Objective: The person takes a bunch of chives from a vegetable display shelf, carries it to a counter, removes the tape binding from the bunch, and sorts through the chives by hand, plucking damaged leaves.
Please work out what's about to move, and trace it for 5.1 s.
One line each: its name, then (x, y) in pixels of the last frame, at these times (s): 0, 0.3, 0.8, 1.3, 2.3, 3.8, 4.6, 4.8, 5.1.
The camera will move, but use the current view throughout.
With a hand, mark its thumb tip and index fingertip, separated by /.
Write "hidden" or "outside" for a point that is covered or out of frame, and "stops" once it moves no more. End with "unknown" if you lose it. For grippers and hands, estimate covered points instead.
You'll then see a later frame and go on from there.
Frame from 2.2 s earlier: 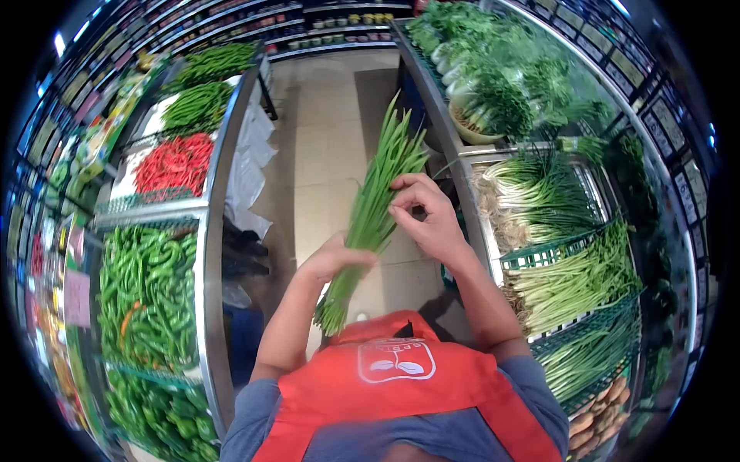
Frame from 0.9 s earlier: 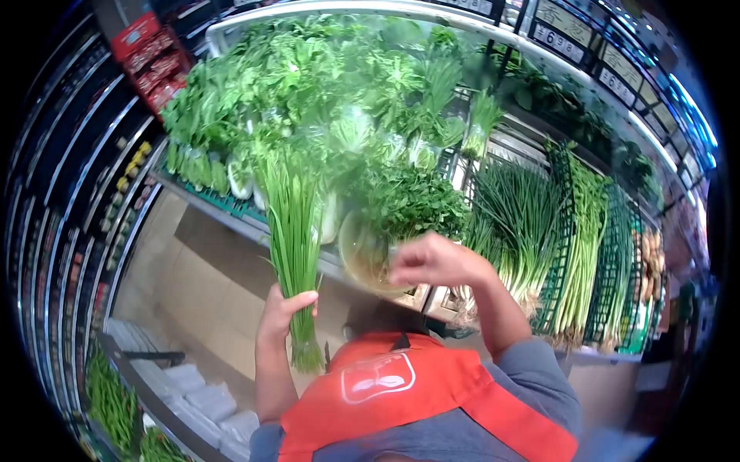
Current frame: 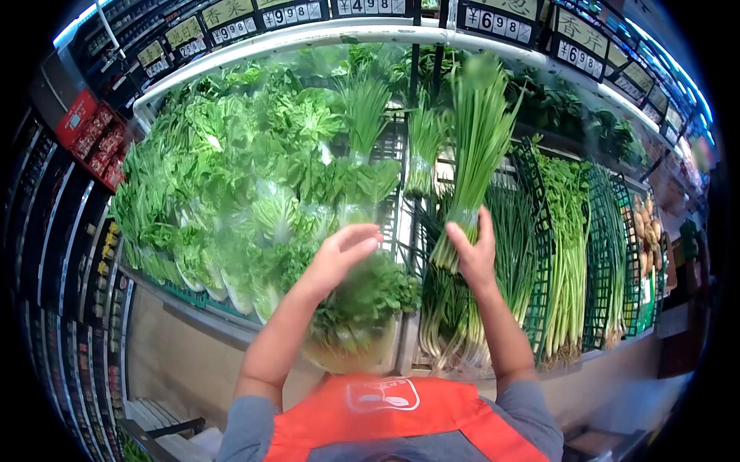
slim bunch of green chives: (475, 162) (409, 87) (391, 118) (393, 123) stops
thick bunch of green chives: (424, 148) (424, 148) (424, 148) (433, 142) (435, 166) (425, 232) (433, 226) (431, 222) (432, 232)
clear tape binding: (420, 171) (424, 168) (431, 164) (439, 159) (432, 259) (427, 294) (409, 314) (407, 318) (406, 330)
left hand: (372, 240)/(376, 227) (357, 213)/(366, 208) (351, 205)/(356, 200) (405, 174)/(402, 171) (396, 167)/(416, 164) (419, 209)/(430, 213) (413, 268)/(425, 256) (404, 268)/(417, 262) (399, 276)/(419, 272)
right hand: (450, 226)/(470, 201) (387, 138)/(414, 126) (391, 158)/(405, 141) (439, 163)/(440, 154) (434, 241)/(440, 220) (436, 281)/(424, 261) (435, 253)/(448, 231) (435, 266)/(455, 242) (447, 275)/(455, 254)

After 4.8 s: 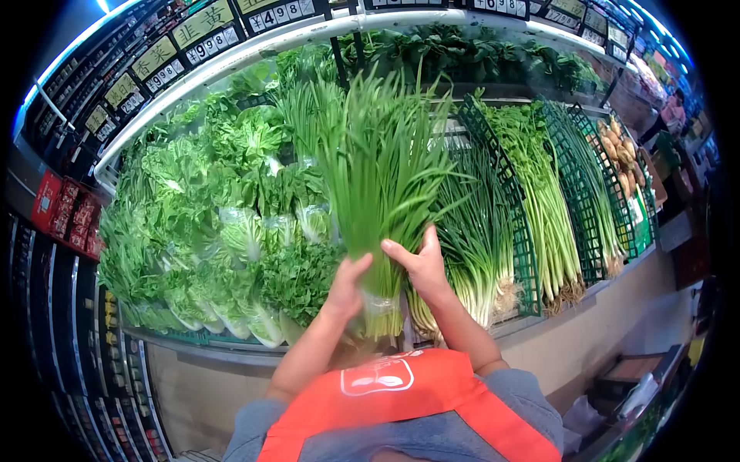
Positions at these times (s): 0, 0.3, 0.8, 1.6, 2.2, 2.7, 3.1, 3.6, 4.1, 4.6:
thick bunch of green chives: (380, 202) (384, 211) (429, 226) (422, 259) (487, 370) (546, 386) (581, 415) (609, 399) (652, 343) (675, 325)
clear tape binding: (382, 300) (384, 312) (403, 328) (400, 358) (385, 404) (468, 436) (520, 447) (566, 420) (629, 357) (661, 342)
left hand: (363, 253)/(376, 243) (362, 261)/(381, 253) (427, 298)/(423, 264) (407, 324)/(424, 304) (426, 401)/(450, 383) (499, 427)/(516, 408) (550, 437)/(554, 428) (595, 410)/(592, 406) (646, 349)/(642, 351) (672, 329)/(669, 334)
right hand: (388, 242)/(404, 215) (403, 248)/(408, 226) (439, 214)/(445, 200) (452, 338)/(463, 320) (451, 394)/(465, 376) (554, 445)/(555, 442) (595, 449)/(599, 446) (622, 415)/(625, 410) (661, 372)/(664, 370) (671, 346)/(672, 345)

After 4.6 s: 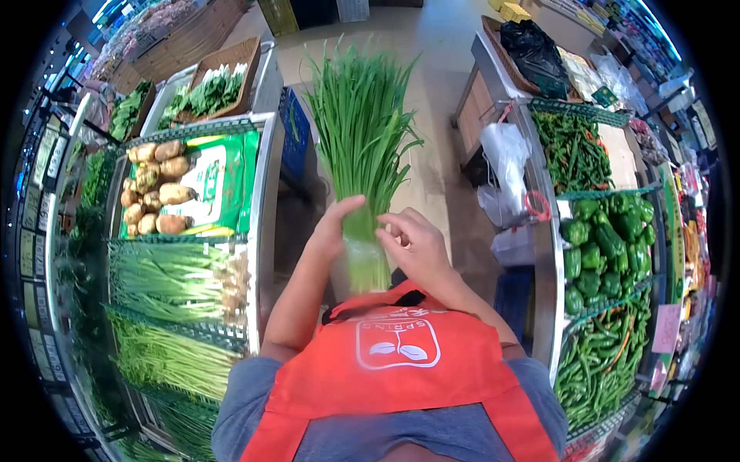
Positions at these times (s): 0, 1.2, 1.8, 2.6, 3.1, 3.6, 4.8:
thick bunch of green chives: (363, 167) outside outside outside outside outside outside
clear tape binding: (365, 251) (368, 15) outside outside outside outside outside
left hand: (357, 199)/(373, 193) (368, 2)/(373, 4) outside outside outside outside outside
right hand: (384, 233)/(387, 222) (379, 5)/(380, 3) outside outside outside outside outside

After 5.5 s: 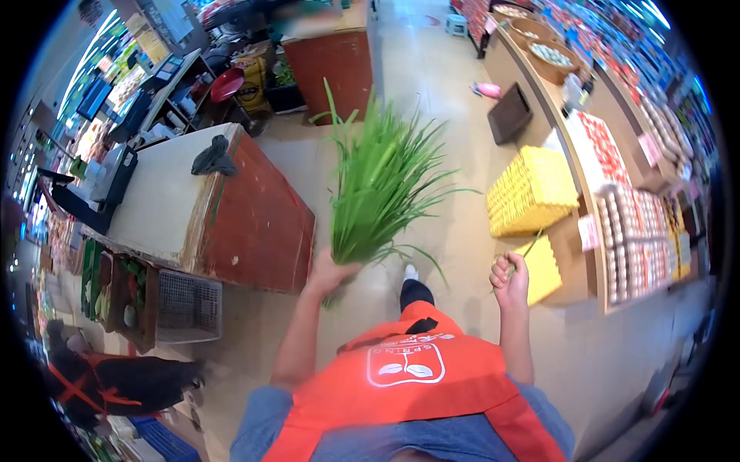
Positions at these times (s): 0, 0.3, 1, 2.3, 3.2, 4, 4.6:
thick bunch of green chives: (370, 202) (343, 132) (273, 72) (232, 51) (284, 11) (297, 13) (299, 13)
clear tape binding: hidden hidden (291, 90) (247, 52) (289, 15) (305, 15) (306, 15)
single damaged chive leaf: (527, 249) (460, 108) (388, 64) hidden hidden hidden hidden
left hand: (360, 265)/(355, 245) (318, 173)/(310, 150) (281, 78)/(284, 80) (236, 51)/(243, 53) (282, 14)/(286, 13) (291, 15)/(295, 14) (292, 15)/(298, 14)
right hand: (510, 251)/(509, 256) (448, 118)/(452, 122) (381, 74)/(384, 74) (272, 31)/(280, 28) (290, 10)/(291, 13) (309, 9)/(307, 14) (308, 8)/(307, 14)

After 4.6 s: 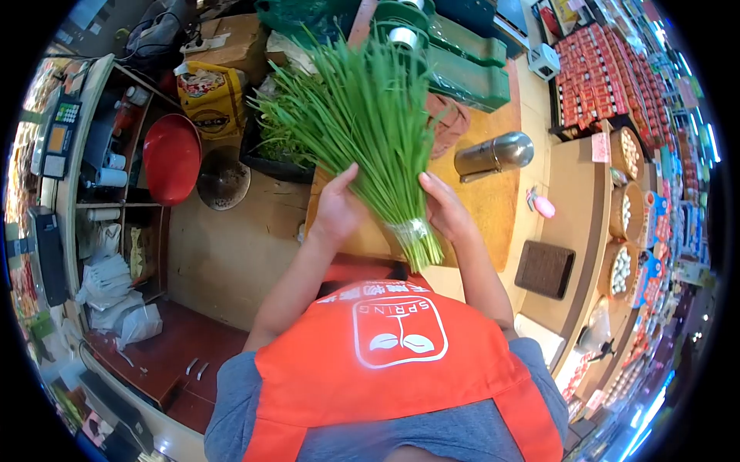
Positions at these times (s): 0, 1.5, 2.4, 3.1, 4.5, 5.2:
thick bunch of green chives: (379, 156) (384, 162) (378, 165) (377, 156) (398, 148) (398, 148)
clear tape binding: (410, 230) (415, 221) (406, 212) (413, 206) (329, 211) (243, 135)
left hand: (356, 164)/(373, 153) (402, 191)/(414, 189) (395, 178)/(414, 181) (401, 177)/(415, 180) (321, 207)/(333, 204) (235, 121)/(239, 127)
right hand: (424, 175)/(407, 170) (429, 221)/(422, 202) (457, 215)/(453, 215) (442, 279)/(447, 286) (332, 212)/(338, 210) (306, 201)/(303, 182)

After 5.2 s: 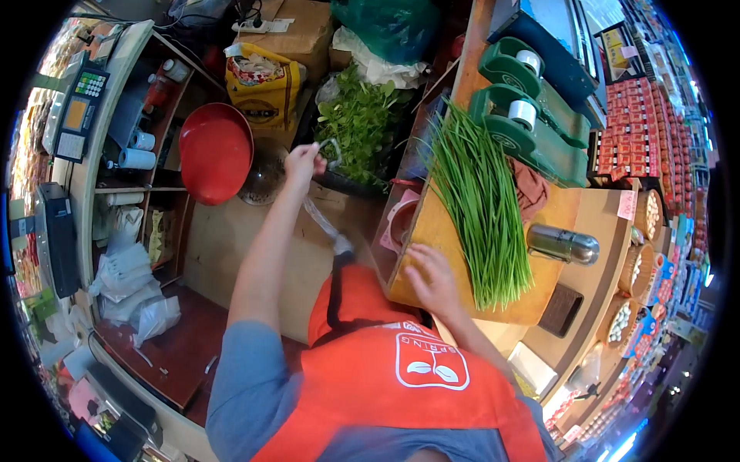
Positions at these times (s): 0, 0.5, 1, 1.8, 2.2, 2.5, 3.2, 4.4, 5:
clear tape binding: (324, 162) (346, 81) (325, 142) hidden hidden hidden hidden hidden hidden
few chive stalks: hidden hidden hidden hidden hidden hidden (464, 274) (425, 267) (452, 275)
left hand: (316, 143)/(319, 150) (347, 78)/(344, 82) (368, 135)/(368, 125) (351, 132)/(352, 124) (367, 170)/(365, 167) (411, 244)/(410, 249) (467, 292)/(465, 286) (432, 299)/(435, 292) (462, 300)/(462, 291)
right hand: (412, 271)/(412, 251) (394, 273)/(393, 259) (397, 284)/(400, 274) (395, 267)/(393, 253) (403, 279)/(404, 269) (475, 306)/(483, 301) (474, 317)/(478, 312) (476, 290)/(484, 290) (467, 312)/(469, 310)

